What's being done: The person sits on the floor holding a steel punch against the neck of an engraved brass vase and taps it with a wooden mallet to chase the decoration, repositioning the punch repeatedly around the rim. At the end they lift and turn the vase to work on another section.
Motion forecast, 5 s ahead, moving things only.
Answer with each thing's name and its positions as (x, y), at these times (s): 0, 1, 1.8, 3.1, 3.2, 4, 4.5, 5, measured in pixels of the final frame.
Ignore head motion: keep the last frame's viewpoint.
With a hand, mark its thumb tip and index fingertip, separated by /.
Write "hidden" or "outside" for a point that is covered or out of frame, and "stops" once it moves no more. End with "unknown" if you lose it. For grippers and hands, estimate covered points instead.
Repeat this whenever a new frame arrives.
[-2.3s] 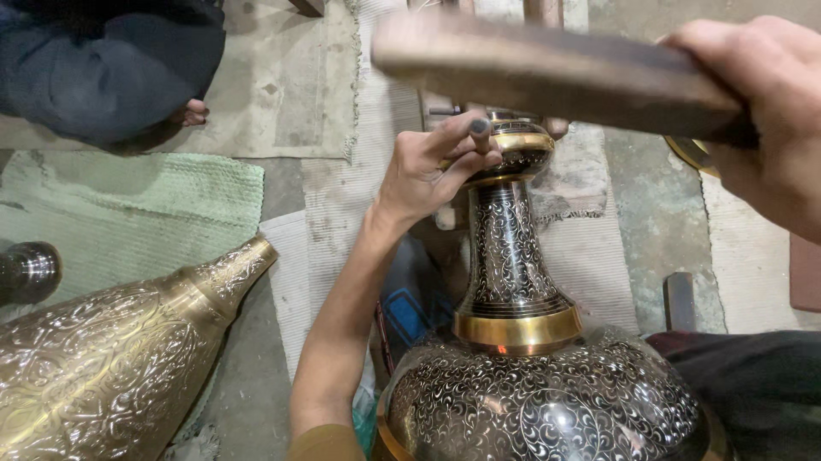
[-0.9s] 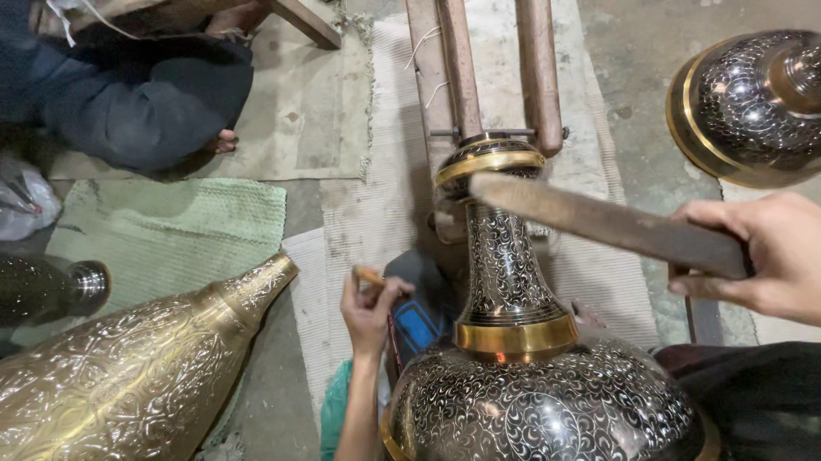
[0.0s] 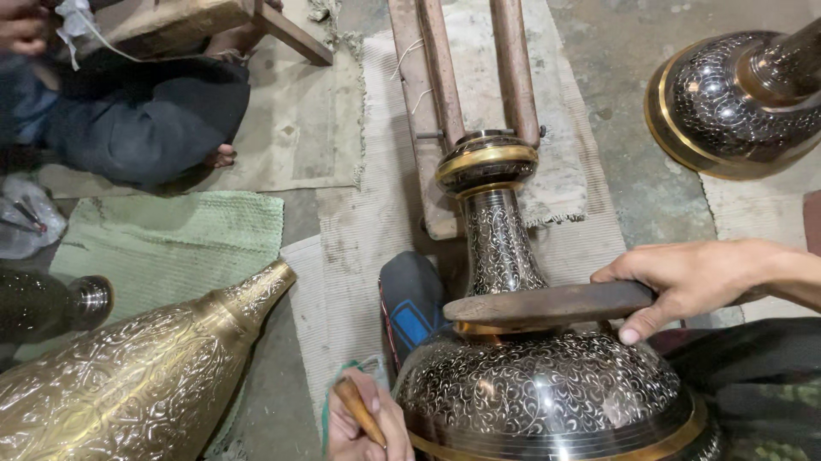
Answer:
flat wooden mallet: (552, 306) (592, 202) (674, 157) (638, 167) (743, 151) (638, 154) (666, 148) (640, 158)
steel punch with brown shaft: (361, 411) (539, 151) (539, 151) (535, 141) (534, 138) (520, 147) stops
left hand: (369, 445)/(369, 396) (531, 174)/(545, 135) (530, 172)/(537, 140) (524, 165)/(541, 123) (525, 164)/(541, 119) (513, 171)/(525, 128) (513, 171)/(525, 126) (517, 167)/(531, 122)
right hand: (631, 342)/(597, 297) (622, 239)/(624, 195) (697, 207)/(694, 153) (673, 209)/(679, 155) (680, 189)/(693, 154) (700, 195)/(689, 131) (703, 196)/(689, 131) (696, 195)/(688, 124)

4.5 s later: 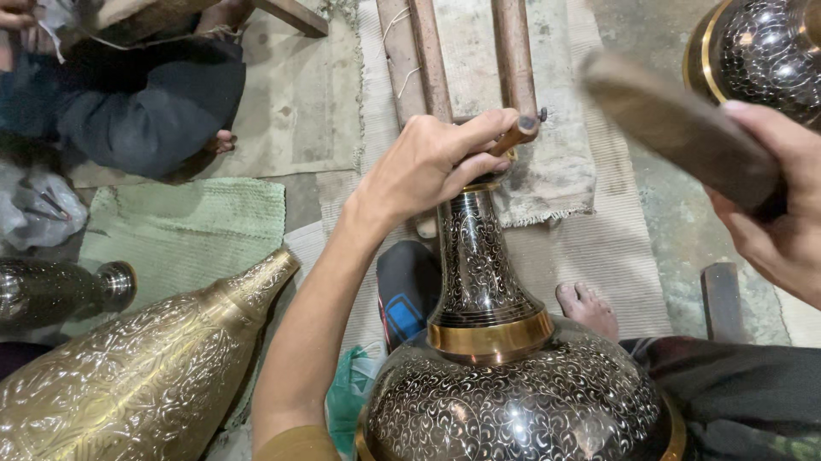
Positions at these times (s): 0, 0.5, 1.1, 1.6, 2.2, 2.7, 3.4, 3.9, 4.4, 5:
flat wooden mallet: (686, 134) (653, 147) (794, 87) (716, 95) (652, 134) (668, 122) (649, 138) (672, 115) (603, 140) (618, 136)
steel punch with brown shaft: (512, 136) (513, 136) (514, 123) (491, 140) (495, 136) (499, 133) (495, 132) (467, 141) (470, 149) (475, 145)
left hand: (503, 164)/(515, 113) (506, 160)/(521, 109) (510, 155)/(518, 100) (492, 163)/(494, 118) (493, 160)/(501, 113) (493, 156)/(501, 116) (494, 155)/(501, 99) (476, 160)/(472, 114) (478, 159)/(472, 117) (479, 156)/(483, 113)
right hand: (730, 191)/(715, 116) (721, 191)/(714, 107) (733, 187)/(731, 133) (727, 176)/(720, 95) (730, 180)/(705, 100) (734, 181)/(697, 99) (754, 184)/(707, 105) (747, 168)/(710, 87) (716, 161)/(669, 83) (724, 167)/(682, 92)

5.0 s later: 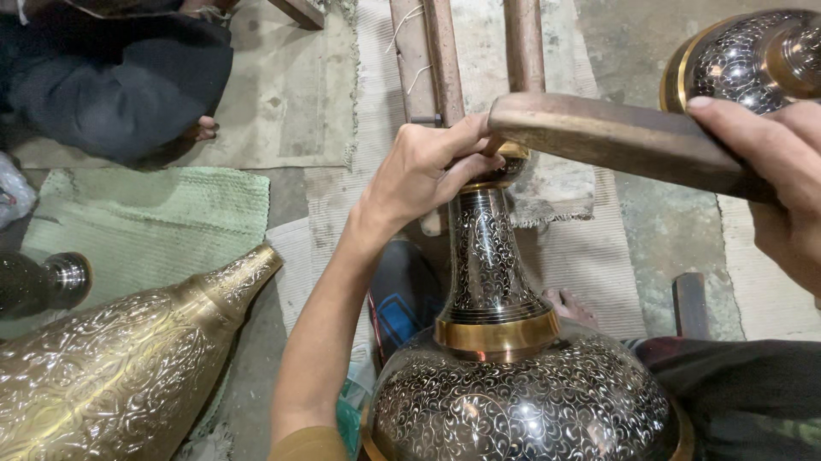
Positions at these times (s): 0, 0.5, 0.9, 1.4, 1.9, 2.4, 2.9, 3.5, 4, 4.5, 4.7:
flat wooden mallet: (631, 145) (690, 101) (710, 88) (668, 99) (661, 104) (638, 138) (683, 99) (651, 121) (622, 122) (640, 94) (642, 84)
steel punch with brown shaft: (493, 145) (503, 131) (499, 123) (482, 139) (488, 139) (488, 145) (497, 132) (487, 125) (470, 149) (473, 141) (476, 140)
left hand: (495, 157)/(504, 114) (499, 157)/(503, 114) (500, 153)/(504, 97) (486, 161)/(484, 115) (490, 159)/(493, 119) (492, 159)/(500, 108) (497, 156)/(505, 108) (488, 151)/(486, 99) (482, 159)/(472, 115) (483, 159)/(477, 114) (482, 157)/(480, 115)
right hand: (727, 180)/(699, 106) (718, 174)/(696, 102) (726, 177)/(697, 101) (702, 165)/(695, 80) (712, 165)/(682, 96) (724, 167)/(690, 98) (720, 165)/(707, 93) (711, 152)/(702, 78) (700, 144)/(686, 70) (699, 146)/(681, 70) (697, 145)/(678, 69)

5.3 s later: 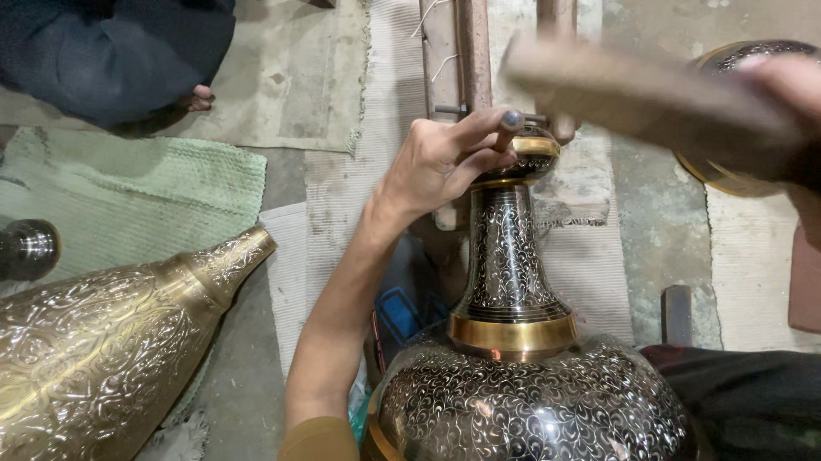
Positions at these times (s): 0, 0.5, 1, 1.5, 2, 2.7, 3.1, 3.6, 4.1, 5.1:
flat wooden mallet: (661, 105) (662, 171) (663, 209) (599, 284) (611, 280) (611, 280) (608, 287) (677, 256) (617, 216) (696, 177)
steel punch with brown shaft: (505, 133) (501, 125) (350, 209) (373, 305) (344, 311) (316, 365) (419, 209) (563, 134) stops
left hand: (506, 153)/(514, 112) (507, 149)/(510, 95) (377, 219)/(357, 205) (390, 303)/(377, 285) (355, 315)/(355, 288) (333, 395)/(331, 357) (442, 223)/(431, 198) (555, 160)/(575, 113) stops
right hand: (722, 155)/(711, 77) (719, 155)/(704, 75) (683, 263)/(689, 210) (615, 305)/(620, 279) (645, 312)/(581, 321) (603, 300)/(559, 301) (607, 296)/(639, 275) (676, 277)/(659, 270) (651, 259)/(659, 231) (728, 215)/(743, 168)

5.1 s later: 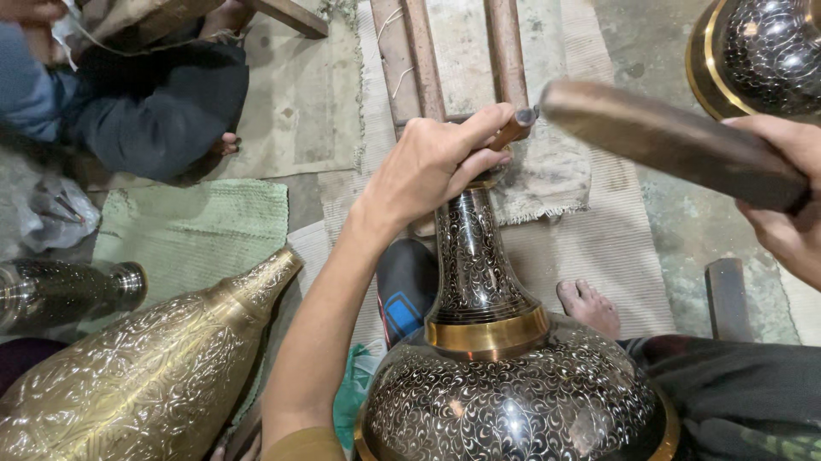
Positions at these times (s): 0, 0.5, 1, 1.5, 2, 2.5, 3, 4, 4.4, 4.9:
flat wooden mallet: (675, 145) (650, 152) (718, 113) (783, 83) (659, 135) (673, 131) (719, 108) (804, 52) (719, 93) (695, 123)
steel punch with brown shaft: (511, 131) (512, 131) (517, 124) (516, 118) (499, 135) (504, 128) (508, 126) (494, 131) (499, 129) (504, 127)
left hand: (504, 157)/(511, 108) (508, 156)/(512, 110) (509, 154)/(516, 106) (512, 150)/(513, 98) (499, 158)/(503, 111) (499, 157)/(507, 106) (502, 155)/(510, 104) (492, 156)/(494, 112) (499, 156)/(504, 108) (497, 154)/(507, 102)
right hand: (727, 179)/(731, 126) (717, 193)/(723, 127) (721, 192)/(721, 138) (736, 190)/(739, 132) (745, 172)/(750, 112) (748, 184)/(730, 110) (749, 184)/(729, 110) (764, 184)/(768, 100) (762, 174)/(745, 91) (761, 169)/(747, 95)

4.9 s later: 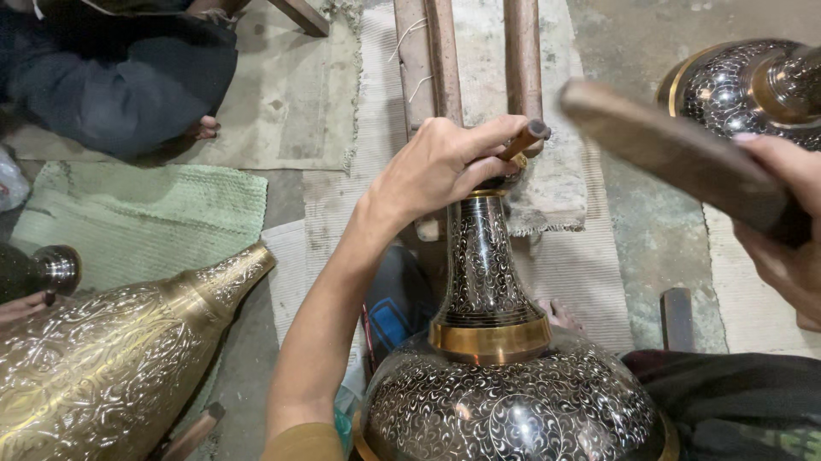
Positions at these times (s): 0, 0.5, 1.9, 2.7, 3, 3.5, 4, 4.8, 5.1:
flat wooden mallet: (686, 160) (663, 167) (658, 162) (698, 140) (804, 92) (754, 79) (651, 153) (646, 153) (694, 120)
steel punch with brown shaft: (521, 142) (521, 140) (500, 146) (510, 137) (506, 126) (491, 146) (489, 149) (491, 149) (497, 142)
left hand: (509, 167)/(528, 118) (516, 166)/(533, 116) (504, 165)/(507, 127) (506, 163)/(516, 116) (506, 154)/(514, 103) (494, 166)/(499, 120) stops
right hand: (735, 207)/(731, 141) (728, 211)/(719, 144) (728, 203)/(724, 124) (743, 206)/(732, 133) (737, 194)/(728, 131) (730, 188)/(728, 115) (727, 183)/(724, 113) (732, 190)/(711, 123) (732, 197)/(708, 130)

